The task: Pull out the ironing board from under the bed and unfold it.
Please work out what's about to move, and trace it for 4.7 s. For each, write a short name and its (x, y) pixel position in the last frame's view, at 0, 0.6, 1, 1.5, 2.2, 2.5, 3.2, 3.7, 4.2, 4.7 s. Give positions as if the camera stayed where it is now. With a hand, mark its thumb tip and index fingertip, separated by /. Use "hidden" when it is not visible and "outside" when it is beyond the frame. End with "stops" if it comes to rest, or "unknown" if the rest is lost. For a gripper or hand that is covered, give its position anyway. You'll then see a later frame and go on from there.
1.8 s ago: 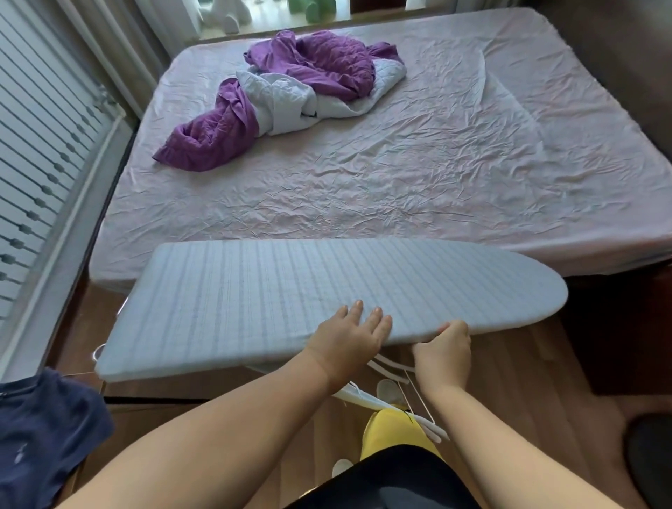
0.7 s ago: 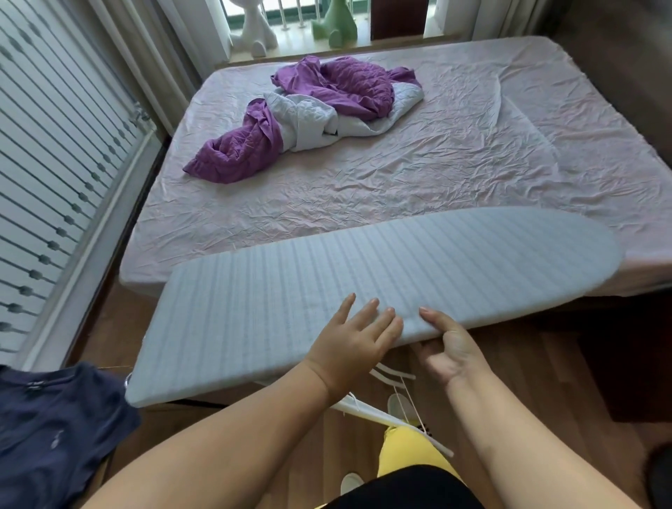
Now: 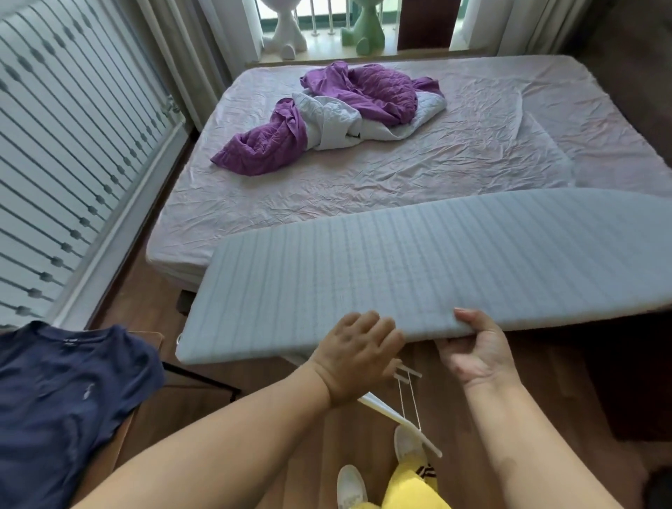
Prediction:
striped light blue ironing board: (410, 273) (426, 266) (435, 251) (436, 241) (434, 245) (433, 245) (421, 254) (408, 254) (380, 270) (411, 272)
left hand: (392, 351)/(393, 339) (351, 353)/(338, 360) (350, 332)/(343, 334) (390, 317)/(378, 309) (311, 252)/(321, 258) (303, 253)/(320, 256) (316, 273)/(336, 272) (313, 274)/(341, 273) (280, 307)/(307, 300) (352, 318)/(352, 312)
right hand: (451, 312)/(454, 290) (478, 310)/(483, 286) (490, 305)/(488, 277) (501, 297)/(498, 270) (483, 303)/(483, 279) (484, 306)/(485, 279) (479, 320)/(468, 292) (468, 317)/(456, 290) (430, 323)/(422, 297) (452, 329)/(451, 310)

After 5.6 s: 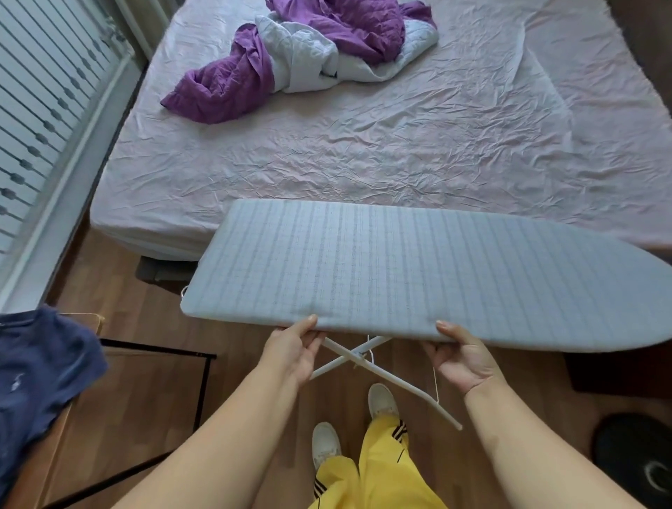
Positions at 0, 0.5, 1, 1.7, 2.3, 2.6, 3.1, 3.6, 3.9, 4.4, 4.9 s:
striped light blue ironing board: (415, 273) (419, 281) (412, 284) (388, 267) (394, 270) (391, 275) (388, 265) (382, 267) (383, 267) (385, 260) (380, 262)
left hand: (317, 322)/(313, 315) (330, 343)/(319, 330) (321, 353)/(317, 330) (304, 348)/(306, 320) (309, 354)/(305, 339) (306, 359)/(303, 344) (302, 344)/(298, 328) (302, 346)/(296, 331) (299, 343)/(294, 328) (292, 327)/(288, 312) (293, 330)/(291, 318)
right hand: (433, 326)/(433, 307) (434, 339)/(430, 319) (426, 342)/(423, 318) (402, 325)/(399, 305) (399, 331)/(403, 318) (402, 341)/(409, 327) (397, 327)/(404, 316) (400, 334)/(402, 321) (398, 332)/(401, 320) (390, 326)/(392, 314) (388, 326)/(390, 324)

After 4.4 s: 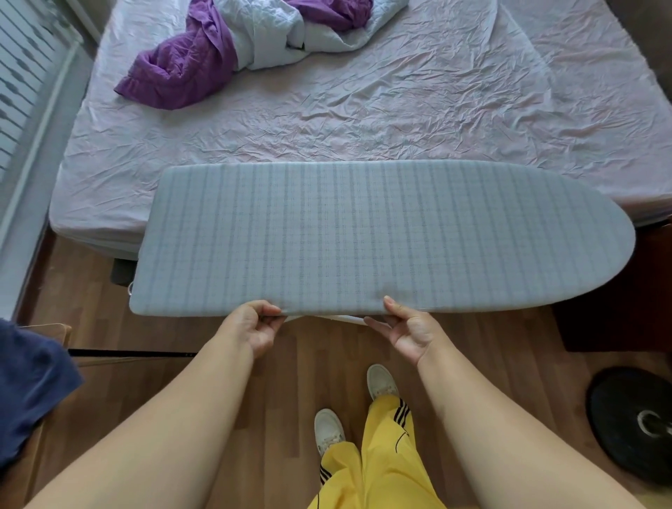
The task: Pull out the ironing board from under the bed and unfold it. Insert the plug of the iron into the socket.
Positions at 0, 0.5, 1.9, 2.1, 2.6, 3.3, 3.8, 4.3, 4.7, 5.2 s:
left hand: (278, 317)/(271, 301) (279, 320)/(275, 308) (257, 283)/(219, 241) (259, 280)/(224, 239) (216, 276)/(200, 241) (365, 231)/(345, 194) (526, 228)/(515, 190) (578, 249)/(577, 215) (589, 299)/(616, 266) outside
right hand: (380, 305)/(382, 293) (379, 306)/(381, 303) (281, 274)/(285, 254) (264, 277)/(266, 234) (220, 293)/(230, 256) (367, 254)/(377, 222) (517, 246)/(532, 200) (572, 262)/(594, 227) (592, 306)/(625, 272) outside

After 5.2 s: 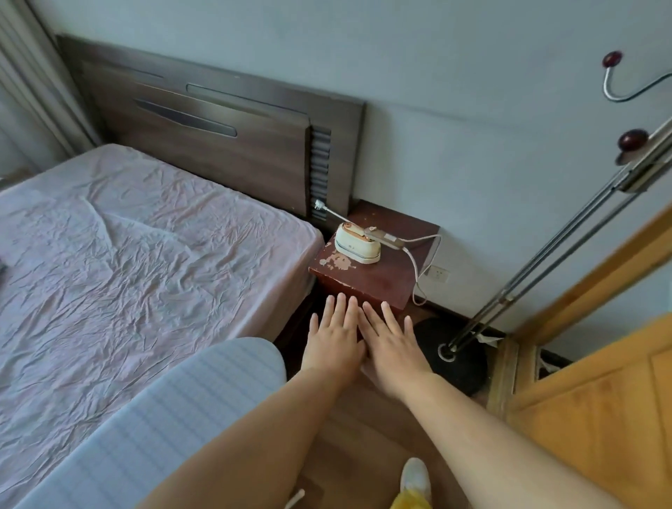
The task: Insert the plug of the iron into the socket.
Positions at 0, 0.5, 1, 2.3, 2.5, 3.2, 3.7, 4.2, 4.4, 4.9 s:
white iron plug with cord: (319, 205) (319, 205) (319, 205) (319, 205) (319, 205) (337, 219) (340, 217) (366, 184) (385, 180) (442, 220)
left hand: (361, 331)/(352, 293) (423, 265)/(407, 237) (393, 229)/(370, 208) (345, 210)/(335, 200) (341, 207)/(331, 196) (343, 202)/(334, 193) (354, 203)/(351, 199) (387, 181)/(376, 190) (393, 181)/(398, 183) (440, 226)/(449, 234)
right hand: (358, 352)/(360, 305) (424, 284)/(420, 244) (397, 240)/(398, 211) (348, 221)/(344, 215) (343, 222)/(341, 219) (379, 235)/(374, 238) (373, 224)/(375, 231) (395, 213)/(393, 209) (406, 220)/(403, 224) (443, 214)/(444, 204)

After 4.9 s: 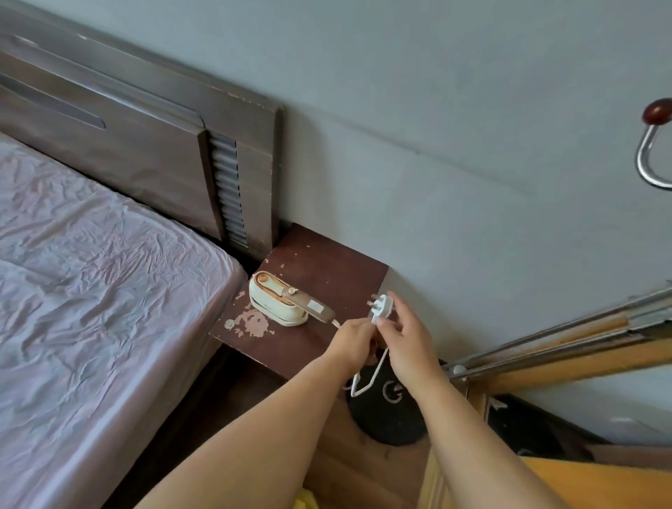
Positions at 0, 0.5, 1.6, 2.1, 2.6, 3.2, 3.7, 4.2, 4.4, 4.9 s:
white iron plug with cord: (382, 306) (405, 350) (383, 331) (386, 321) (385, 318) stops
left hand: (374, 332)/(387, 345) (398, 365)/(396, 372) (376, 347)/(382, 340) (383, 330)/(388, 323) (386, 327)/(384, 314) (386, 324)/(384, 315) (388, 326)/(383, 314) (388, 326)/(384, 314) stops
right hand: (379, 315)/(385, 292) (399, 360)/(406, 348) (379, 333)/(383, 332) (383, 322)/(388, 323) stops

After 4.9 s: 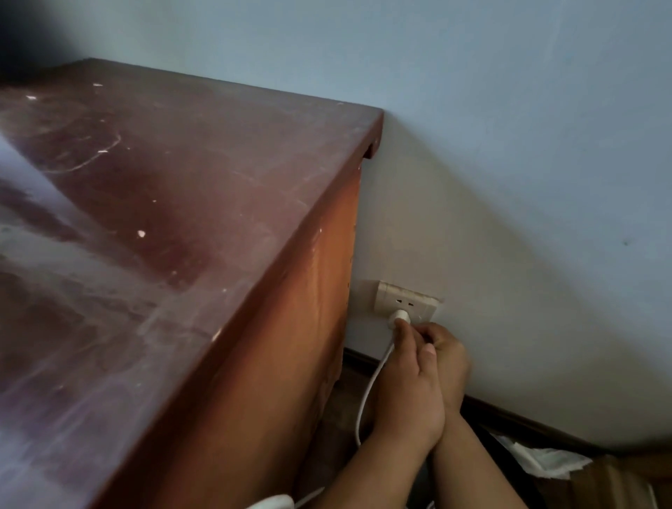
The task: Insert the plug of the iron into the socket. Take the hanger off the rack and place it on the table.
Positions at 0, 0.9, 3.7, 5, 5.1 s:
white iron plug with cord: (400, 317) (383, 312) stops
left hand: (424, 342)/(404, 311) (482, 308)/(510, 305) unknown
right hand: (404, 331)/(403, 345) (477, 298)/(460, 302) unknown

